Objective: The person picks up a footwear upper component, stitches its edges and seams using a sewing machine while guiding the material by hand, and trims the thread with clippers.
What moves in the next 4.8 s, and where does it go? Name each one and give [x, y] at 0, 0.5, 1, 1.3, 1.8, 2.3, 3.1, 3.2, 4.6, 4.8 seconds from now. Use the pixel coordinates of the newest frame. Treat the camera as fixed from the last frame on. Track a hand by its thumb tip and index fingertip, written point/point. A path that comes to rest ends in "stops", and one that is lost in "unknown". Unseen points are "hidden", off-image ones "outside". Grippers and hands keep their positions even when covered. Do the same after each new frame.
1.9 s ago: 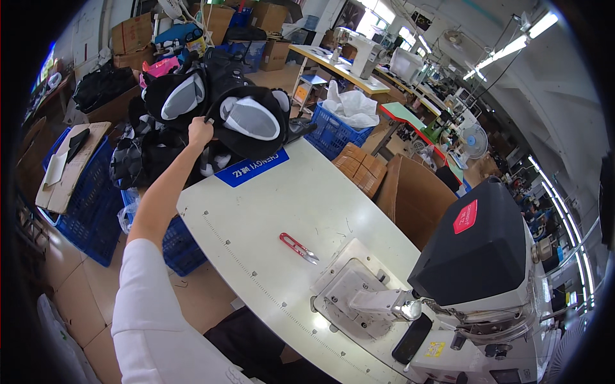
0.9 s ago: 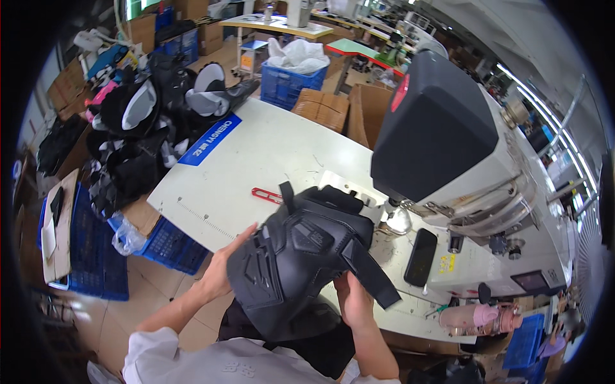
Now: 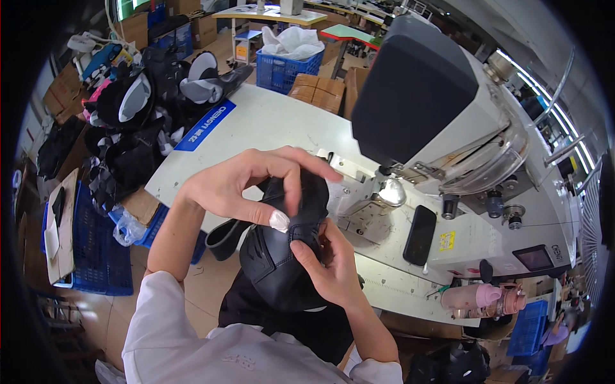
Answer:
black boot upper with gray lining: [284, 245] [340, 244] [333, 238] [329, 242] [330, 240] [337, 238] [345, 247] [347, 248] [336, 226] [340, 224]
left hand: [280, 212]/[286, 206] [357, 193]/[361, 174] [339, 172]/[346, 158] [336, 171]/[344, 157] [332, 163]/[340, 149] [332, 157]/[339, 143] [270, 198]/[279, 175] [258, 197]/[262, 169] [300, 226]/[303, 194] [330, 246]/[310, 195]
right hand: [294, 244]/[308, 240] [370, 226]/[368, 227] [363, 222]/[364, 214] [361, 226]/[363, 214] [364, 229]/[365, 226] [368, 224]/[371, 222] [379, 239]/[386, 231] [385, 236]/[390, 228] [370, 215]/[373, 225] [369, 219]/[371, 225]

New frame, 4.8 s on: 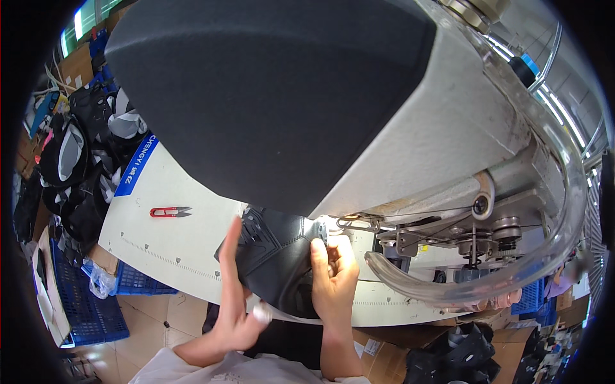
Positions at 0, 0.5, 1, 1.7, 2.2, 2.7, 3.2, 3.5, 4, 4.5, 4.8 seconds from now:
black boot upper with gray lining: [279, 257] [267, 255] [267, 252] [277, 252] [297, 256] [284, 256] [274, 253] [268, 246] [269, 242] [251, 233] [249, 232]
left hand: [257, 303]/[233, 236] [254, 260]/[233, 193] [251, 249]/[243, 186] [265, 263]/[260, 219] [316, 288]/[296, 259] [297, 273]/[281, 238] [265, 241]/[268, 199] [254, 219]/[262, 187] [264, 207]/[267, 178] [253, 191]/[266, 183] [250, 187]/[264, 181]
right hand: [314, 245]/[317, 251] [303, 257]/[323, 237] [304, 253]/[324, 235] [315, 256]/[327, 231] [346, 251]/[351, 236] [326, 250]/[330, 231] [313, 242]/[328, 229] [304, 238]/[324, 226] [292, 246]/[325, 224] [288, 241]/[320, 224] [288, 239]/[319, 222]

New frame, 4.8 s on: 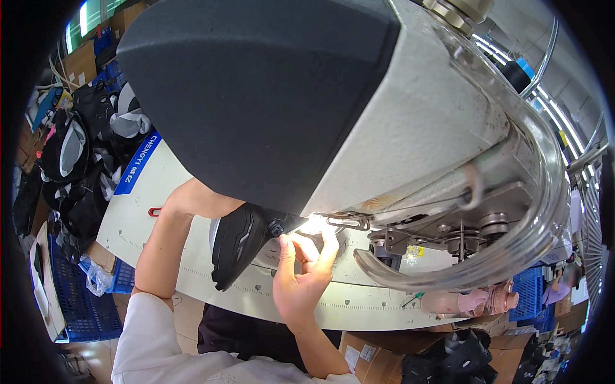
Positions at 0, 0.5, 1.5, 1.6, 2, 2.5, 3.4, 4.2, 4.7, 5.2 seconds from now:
black boot upper with gray lining: [246, 233] [250, 240] [269, 261] [268, 262] [275, 260] [273, 257] [277, 268] [275, 264] [276, 260] [274, 250]
left hand: [247, 189]/[262, 183] [256, 204]/[269, 195] [298, 237]/[272, 232] [300, 233]/[271, 233] [293, 222]/[272, 218] [291, 206]/[292, 201] [304, 250]/[281, 244] [293, 226]/[287, 215] [291, 207]/[297, 203] [284, 190]/[289, 189]
right hand: [284, 241]/[315, 225] [287, 249]/[310, 231] [300, 260]/[322, 262] [302, 259]/[322, 262] [304, 258]/[324, 264] [314, 256]/[330, 262] [298, 280]/[295, 285] [304, 271]/[303, 288] [302, 262]/[300, 282] [296, 254]/[295, 274]

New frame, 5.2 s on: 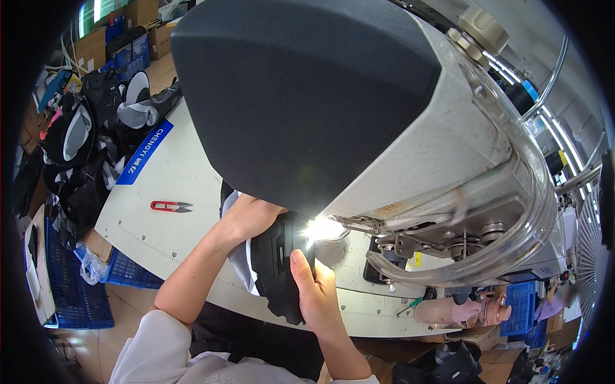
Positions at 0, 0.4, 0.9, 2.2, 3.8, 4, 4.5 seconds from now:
black boot upper with gray lining: [277, 252] [278, 253] [279, 248] [226, 226] [270, 255] [262, 248] [260, 258]
left hand: [291, 193]/[296, 192] [292, 196]/[299, 197] [290, 216]/[293, 212] [183, 176]/[195, 176] [271, 192]/[278, 183] [267, 174]/[274, 163] [296, 247]/[286, 239]
right hand: [298, 256]/[295, 276] [308, 252]/[301, 269] [311, 248]/[297, 250] [257, 261]/[276, 228] [308, 252]/[315, 253] [303, 245]/[306, 239] [292, 253]/[297, 253]

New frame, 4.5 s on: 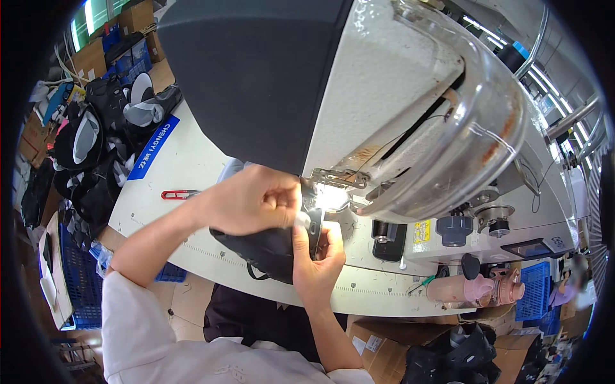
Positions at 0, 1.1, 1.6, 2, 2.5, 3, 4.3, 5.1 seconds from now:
black boot upper with gray lining: [264, 233] [267, 233] [266, 231] [268, 230] [270, 221] [275, 225] [288, 241] [289, 237]
left hand: [297, 219]/[287, 212] [305, 196]/[278, 200] [308, 195]/[290, 204] [302, 191]/[292, 191] [305, 189]/[309, 185] [277, 187]/[268, 176] [296, 204]/[282, 200] [295, 206]/[288, 195]
right hand: [297, 228]/[303, 229] [306, 226]/[307, 226] [303, 227]/[305, 224] [304, 219]/[308, 218] [314, 216]/[317, 218] [321, 246]/[333, 252] [305, 252]/[327, 228] [309, 241]/[330, 215]

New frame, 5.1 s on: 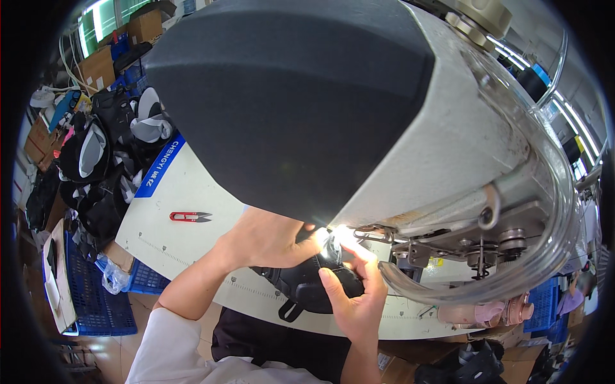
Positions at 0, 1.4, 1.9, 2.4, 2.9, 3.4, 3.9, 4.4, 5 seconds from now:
black boot upper with gray lining: [304, 269] [307, 267] [308, 260] [306, 262] [309, 251] [300, 246] [301, 244] [292, 243] [290, 241]
left hand: [310, 238]/[303, 226] [306, 233]/[310, 216] [317, 275]/[317, 255] [301, 259]/[304, 239] [324, 289]/[325, 249] [296, 273]/[325, 255] [291, 255]/[318, 243] [328, 290]/[344, 263] [324, 283]/[340, 257]
right hand: [324, 272]/[345, 246] [331, 269]/[350, 245] [352, 260]/[356, 244] [339, 255]/[351, 236] [366, 253]/[357, 245] [367, 227]/[366, 227] [366, 234]/[373, 232] [366, 229]/[372, 227] [357, 230]/[364, 229]

